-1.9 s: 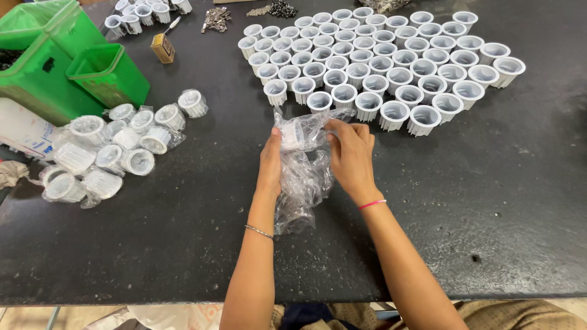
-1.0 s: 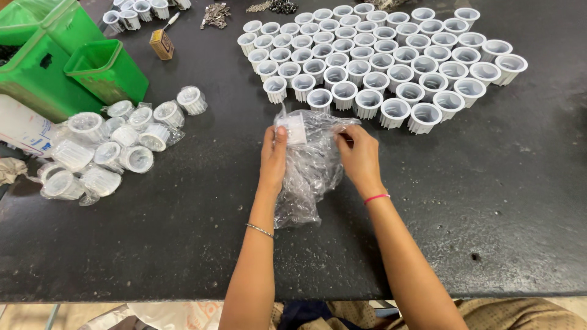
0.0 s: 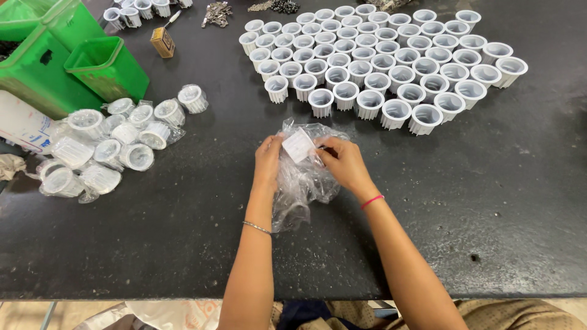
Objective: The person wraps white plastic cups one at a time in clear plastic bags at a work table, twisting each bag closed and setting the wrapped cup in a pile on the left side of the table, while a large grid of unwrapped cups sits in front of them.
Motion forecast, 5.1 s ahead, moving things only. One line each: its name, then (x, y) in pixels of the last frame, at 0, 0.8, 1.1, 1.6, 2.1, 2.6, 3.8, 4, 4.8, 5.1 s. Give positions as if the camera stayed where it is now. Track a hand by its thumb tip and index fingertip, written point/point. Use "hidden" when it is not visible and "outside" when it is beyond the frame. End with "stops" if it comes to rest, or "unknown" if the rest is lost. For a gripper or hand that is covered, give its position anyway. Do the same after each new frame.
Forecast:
white ribbed plastic cup: (298, 146) (344, 118) stops
bunch of clear plastic bags: (303, 178) (262, 155) (289, 160) (286, 160) (184, 239) hidden hidden hidden hidden hidden
left hand: (281, 135)/(287, 142) (224, 135)/(232, 144) (261, 132)/(258, 138) (266, 128)/(259, 123) (178, 242)/(163, 218) (185, 281)/(185, 276) (221, 274)/(202, 268) (205, 288)/(188, 281) (124, 133)/(93, 107) (106, 128)/(91, 119)
right hand: (317, 152)/(315, 144) (367, 129)/(362, 112) (296, 176)/(315, 111) (299, 175)/(298, 141) (280, 220)/(261, 186) (291, 212)/(282, 205) (287, 212)/(278, 209) (285, 208)/(277, 206) (281, 207)/(275, 208) (276, 210)/(271, 212)

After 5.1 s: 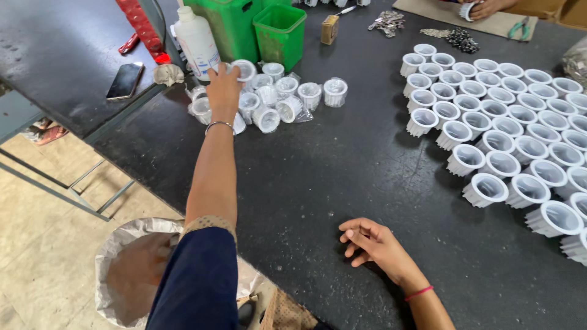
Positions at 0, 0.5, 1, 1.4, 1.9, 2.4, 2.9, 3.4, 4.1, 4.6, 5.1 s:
white ribbed plastic cup: (241, 72) (325, 123) (368, 141) (388, 173) (398, 196) (361, 166) (359, 166) (376, 184) (369, 173) (370, 172) (377, 176)
clear plastic bag: (241, 72) (326, 123) (373, 144) (393, 174) (405, 198) (392, 180) (387, 182) (407, 206) (415, 184) (411, 190) (418, 194)
left hand: (245, 82)/(240, 69) (312, 135)/(311, 124) (357, 151)/(349, 142) (365, 158)/(371, 145) (377, 164)/(386, 178) (340, 147)/(351, 151) (338, 142)/(350, 151) (364, 155)/(372, 170) (353, 149)/(362, 160) (354, 149)/(361, 159) (363, 153)/(373, 156)
right hand: (349, 232)/(342, 230) (343, 225)/(335, 224) (371, 200)/(365, 194) (429, 189)/(432, 183) (392, 201)/(400, 191) (403, 195)/(402, 196) (417, 199)/(421, 186) (411, 197)/(416, 187) (426, 187)/(426, 185) (413, 190)/(406, 183) (394, 200)/(401, 181)

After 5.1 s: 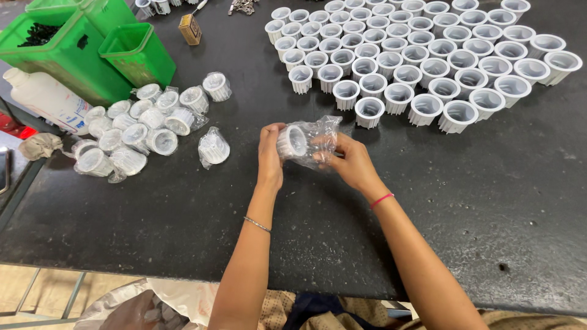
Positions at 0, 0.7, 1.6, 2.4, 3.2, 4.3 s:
white ribbed plastic cup: (292, 142) (321, 138) (330, 120) stops
clear plastic bag: (313, 142) (283, 138) (251, 178) (309, 196) (295, 185) (282, 192)
white ribbed plastic cup: (214, 148) (214, 148) (227, 139) (310, 145) (287, 141) (286, 149)
clear plastic bag: (214, 148) (214, 148) (227, 137) (308, 145) (299, 141) (300, 136)
left hand: (273, 128)/(284, 127) (250, 130)/(255, 128) (239, 136)/(218, 130) (300, 130)/(307, 133) (285, 129)/(275, 128) (276, 132)/(284, 143)
right hand: (314, 156)/(313, 136) (334, 138)/(331, 134) (325, 157)/(323, 134) (314, 158)/(317, 141) (333, 143)/(332, 138) (339, 128)/(348, 123)

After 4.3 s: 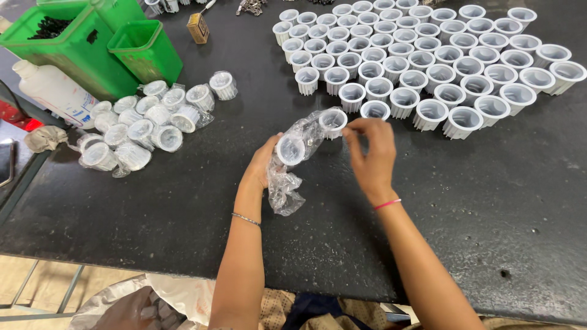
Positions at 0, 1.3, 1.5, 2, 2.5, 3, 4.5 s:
white ribbed plastic cup: (333, 123) (333, 123) (333, 123) (333, 123) (333, 123) (338, 122) (320, 93)
clear plastic bag: (284, 192) (304, 191) (311, 195) (266, 168) (264, 166) (271, 168) (293, 171)
white ribbed plastic cup: (290, 149) (303, 141) (315, 143) (352, 140) (347, 107) stops
clear plastic bag: (305, 138) (324, 147) (332, 152) (270, 135) (267, 128) (274, 124) (297, 139)
left hand: (280, 133)/(288, 144) (288, 127)/(293, 126) (305, 131)/(303, 130) (235, 133)/(232, 138) (229, 130)/(225, 136) (234, 128)/(232, 134) (267, 127)/(259, 127)
right hand: (344, 130)/(353, 125) (325, 153)/(325, 145) (324, 151)/(326, 148) (352, 143)/(356, 138) (374, 137)/(378, 126) (342, 134)/(342, 125) (296, 191)/(313, 133)

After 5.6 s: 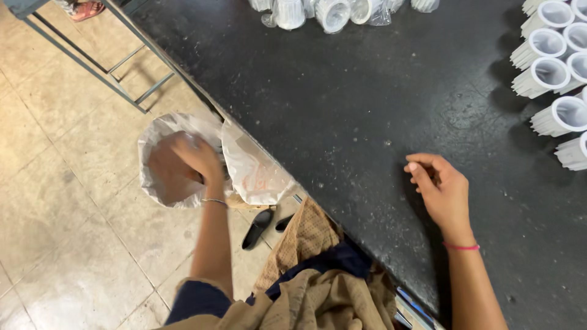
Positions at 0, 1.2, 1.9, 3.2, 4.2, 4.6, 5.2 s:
white ribbed plastic cup: (334, 14) (334, 14) (334, 14) (368, 33) (465, 146) (454, 130) (437, 103)
clear plastic bag: (334, 14) (334, 14) (334, 14) (368, 33) (463, 149) (463, 139) (436, 131)
white cup in clear plastic wrap: (289, 13) (289, 13) (289, 13) (342, 53) (407, 60) stops
left hand: (196, 131)/(179, 127) (301, 170)/(290, 164) (239, 138)/(239, 128) (354, 26)/(344, 23) (433, 94)/(436, 114) (421, 88)/(424, 104) (393, 66)/(405, 75)
right hand: (413, 166)/(410, 159) (416, 186)/(413, 179) (419, 172)/(417, 164) (403, 158)/(398, 154) (448, 149)/(459, 142) (450, 149)/(453, 146) (445, 155)/(453, 143)

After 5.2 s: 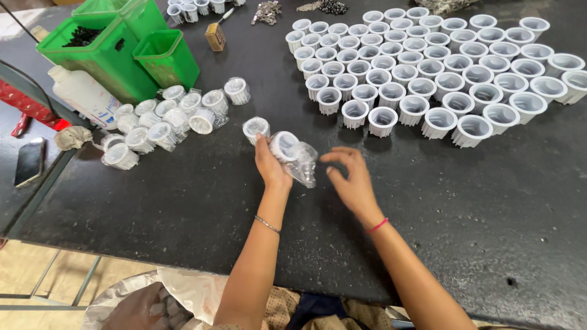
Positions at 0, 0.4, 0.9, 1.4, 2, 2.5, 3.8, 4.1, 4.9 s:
white ribbed plastic cup: (285, 147) (301, 152) (298, 151) (296, 155) (293, 149) (285, 149) (324, 170) (349, 150) (413, 140)
clear plastic bag: (300, 163) (314, 173) (318, 169) (323, 155) (319, 154) (313, 152) (324, 169) (294, 154) (272, 188)
left hand: (257, 136)/(270, 137) (275, 134)/(285, 144) (272, 133)/(282, 143) (268, 135)/(278, 142) (269, 137)/(275, 138) (260, 135)/(265, 137) (296, 142)/(296, 139) (245, 135)/(242, 133) (266, 139)/(236, 120)
right hand: (326, 172)/(324, 161) (334, 159)/(335, 156) (338, 157)/(339, 153) (361, 144)/(363, 143) (325, 162)/(336, 157) (333, 158)/(335, 154) (325, 187)/(332, 157) (352, 151)/(352, 143) (395, 146)/(429, 120)

